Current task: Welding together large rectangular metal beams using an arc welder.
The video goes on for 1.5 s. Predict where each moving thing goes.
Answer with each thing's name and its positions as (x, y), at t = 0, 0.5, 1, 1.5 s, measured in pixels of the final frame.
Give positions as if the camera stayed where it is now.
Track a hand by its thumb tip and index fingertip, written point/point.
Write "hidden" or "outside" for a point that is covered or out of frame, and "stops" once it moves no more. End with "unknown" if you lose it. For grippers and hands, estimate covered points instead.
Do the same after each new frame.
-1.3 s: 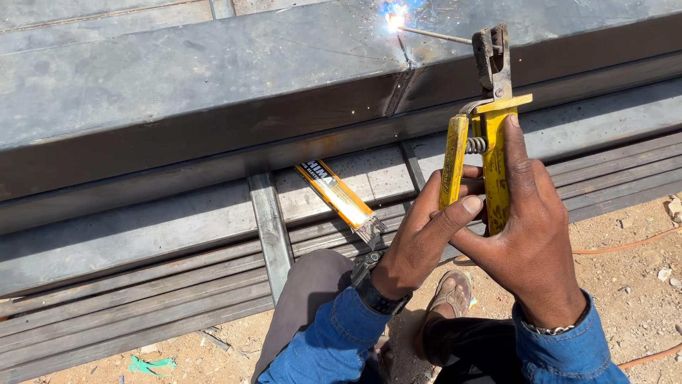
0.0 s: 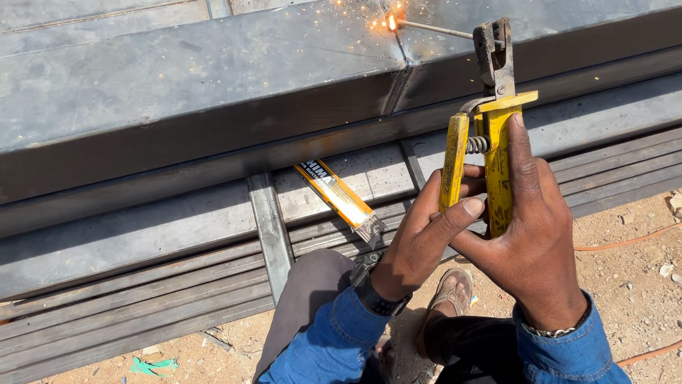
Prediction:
yellow electrode holder with welding rod: (493, 130) (490, 131) (469, 165) (488, 135)
left hand: (470, 204)/(479, 172) (470, 205)/(479, 175) (471, 213)/(478, 204) (404, 188)/(402, 165)

